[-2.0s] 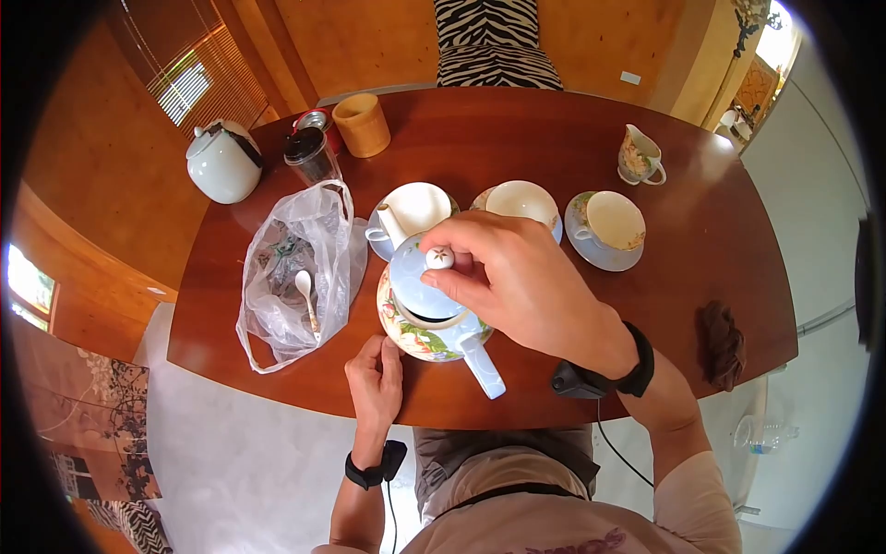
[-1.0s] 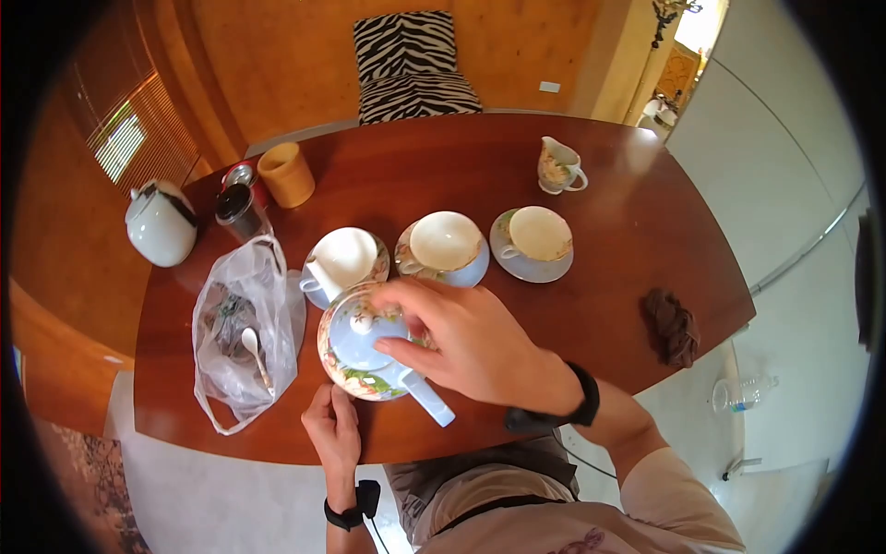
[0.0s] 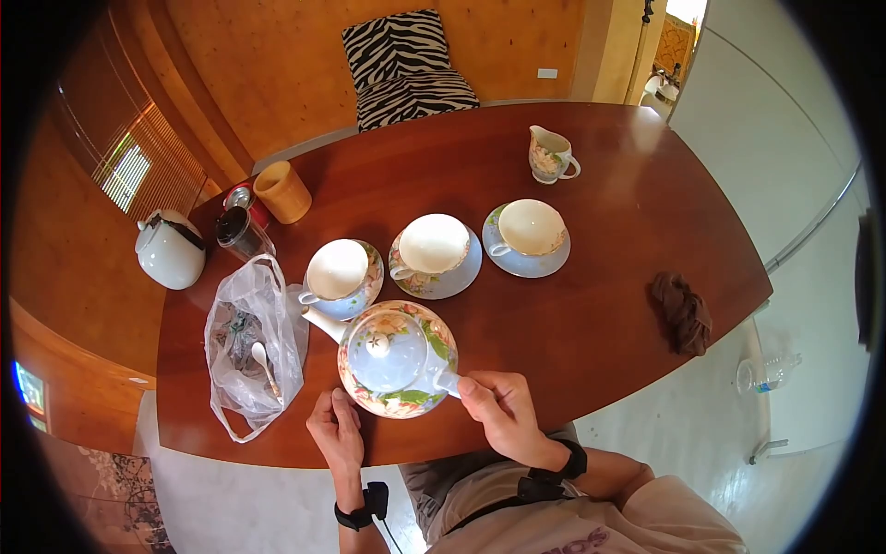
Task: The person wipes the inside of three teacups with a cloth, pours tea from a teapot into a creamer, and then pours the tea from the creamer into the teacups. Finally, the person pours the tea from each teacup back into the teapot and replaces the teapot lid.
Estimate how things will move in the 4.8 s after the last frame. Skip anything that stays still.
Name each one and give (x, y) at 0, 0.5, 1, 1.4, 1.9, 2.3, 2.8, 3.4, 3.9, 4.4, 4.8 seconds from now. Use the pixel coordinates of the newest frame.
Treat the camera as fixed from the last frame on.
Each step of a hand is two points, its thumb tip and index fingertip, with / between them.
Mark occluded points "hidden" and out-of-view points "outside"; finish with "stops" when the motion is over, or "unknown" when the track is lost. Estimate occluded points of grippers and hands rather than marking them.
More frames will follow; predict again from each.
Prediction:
floral porcelain teapot: (397, 359) (481, 352) (651, 240) (660, 216) (644, 213) stops
left hand: (334, 388)/(352, 410) (336, 388)/(352, 409) (336, 386)/(352, 408) (335, 384)/(351, 406) (336, 383)/(351, 407) (337, 384)/(351, 407) (404, 375)/(399, 381) (446, 369)/(440, 368) (434, 408)/(429, 392) (432, 402)/(418, 377) (433, 402)/(418, 372)
right hand: (461, 378)/(472, 414) (580, 371)/(571, 406) (730, 274)/(720, 316) (719, 238)/(712, 274) (694, 229)/(686, 261) (693, 229)/(685, 261) (697, 229)/(687, 259) (693, 227)/(686, 254) (687, 229)/(676, 252) (677, 311)/(672, 308) (583, 442)/(584, 424)

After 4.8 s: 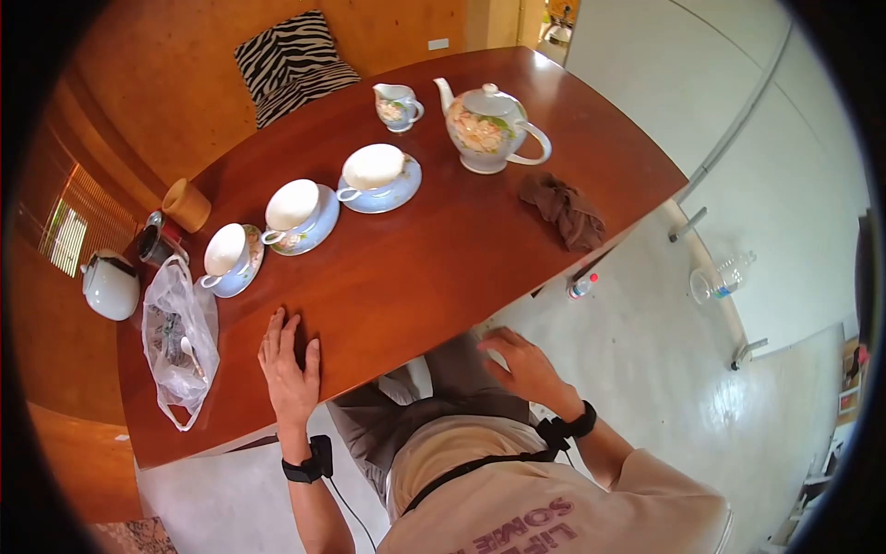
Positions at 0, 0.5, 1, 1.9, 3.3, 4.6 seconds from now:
left hand: (312, 343)/(294, 318) (311, 341)/(295, 318) (312, 342)/(295, 318) (312, 341)/(293, 318) (253, 306)/(245, 299) (304, 334)/(282, 304)
right hand: (489, 365)/(483, 345) (499, 306)/(513, 276) (495, 288)/(495, 271) (507, 301)/(505, 287) (415, 245)/(413, 242) (541, 117)/(547, 155)

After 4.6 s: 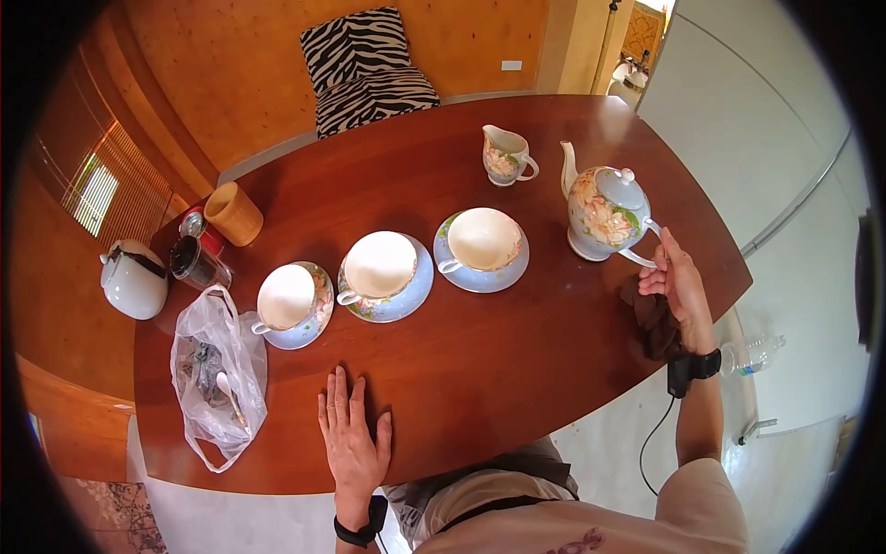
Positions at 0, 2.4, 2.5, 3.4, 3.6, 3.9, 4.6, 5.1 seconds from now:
floral porcelain teapot: (606, 213) (601, 142) stops
right hand: (668, 226)/(663, 268) (648, 87)/(681, 129) unknown

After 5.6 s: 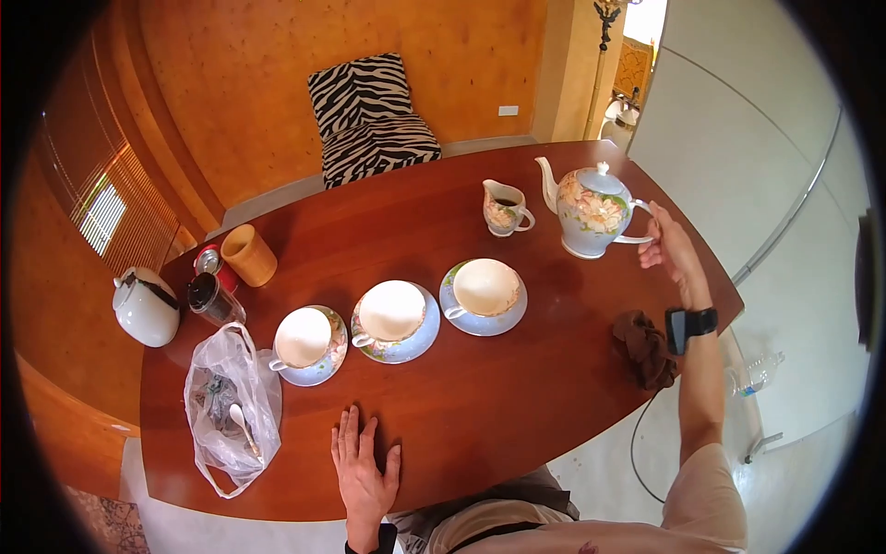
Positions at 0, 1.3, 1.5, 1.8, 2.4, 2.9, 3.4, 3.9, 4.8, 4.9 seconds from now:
floral porcelain teapot: (594, 212) (604, 228) stops
small floral creamer: (504, 209) (504, 209) (504, 209) (504, 209) (512, 204) (504, 239) (362, 310) (309, 324) (348, 331) (347, 329)
right hand: (655, 198)/(659, 235) (661, 245)/(656, 258) (607, 246)/(604, 244) (528, 208)/(529, 225) (534, 197)/(536, 223) (539, 215)/(559, 248) (381, 270)/(427, 298) (320, 290)/(365, 312) (375, 305)/(400, 323) (370, 302)/(397, 317)

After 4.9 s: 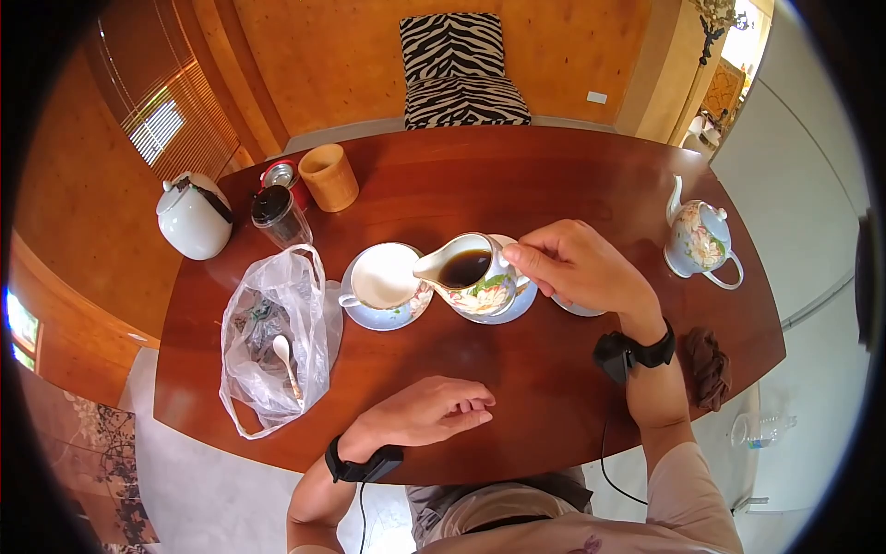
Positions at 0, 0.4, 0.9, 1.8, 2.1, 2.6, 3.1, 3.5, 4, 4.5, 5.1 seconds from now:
small floral creamer: (473, 276) (449, 263) (437, 254) (441, 250) (436, 244) (504, 235) (564, 261) (569, 257) (564, 253) (563, 245) (563, 239)
left hand: (487, 417)/(489, 404) (486, 417)/(489, 405) (484, 418)/(486, 406) (500, 377)/(480, 381) (500, 369)/(471, 381) (503, 370)/(481, 382) (532, 368)/(511, 380) (524, 363)/(510, 378) stops
right hand: (507, 251)/(520, 275) (470, 232)/(499, 250) (437, 219)/(495, 231) (442, 216)/(487, 228) (448, 211)/(495, 232) (544, 207)/(572, 246) (595, 236)/(599, 257) (593, 234)/(604, 252) (586, 226)/(600, 236) (582, 219)/(603, 228) (588, 210)/(622, 241)

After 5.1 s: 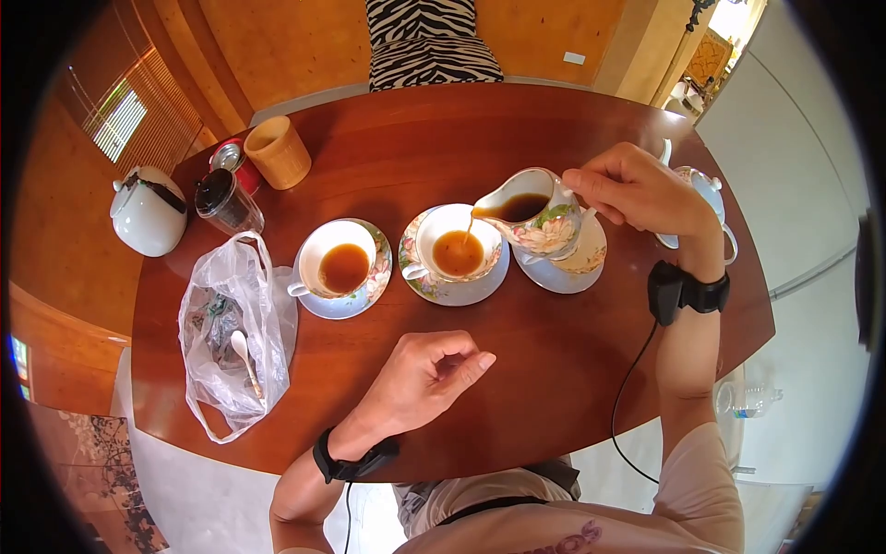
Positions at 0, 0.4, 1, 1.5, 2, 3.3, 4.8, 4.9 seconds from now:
small floral creamer: (534, 213) (602, 224) (635, 241) (635, 234) (640, 237) (602, 165) (632, 172) (632, 172)
right hand: (566, 178)/(606, 215) (650, 194)/(677, 240) (666, 217)/(679, 245) (664, 209)/(679, 232) (669, 211)/(686, 240) (631, 170)/(626, 197) (526, 347)/(530, 344) (524, 349)/(528, 346)

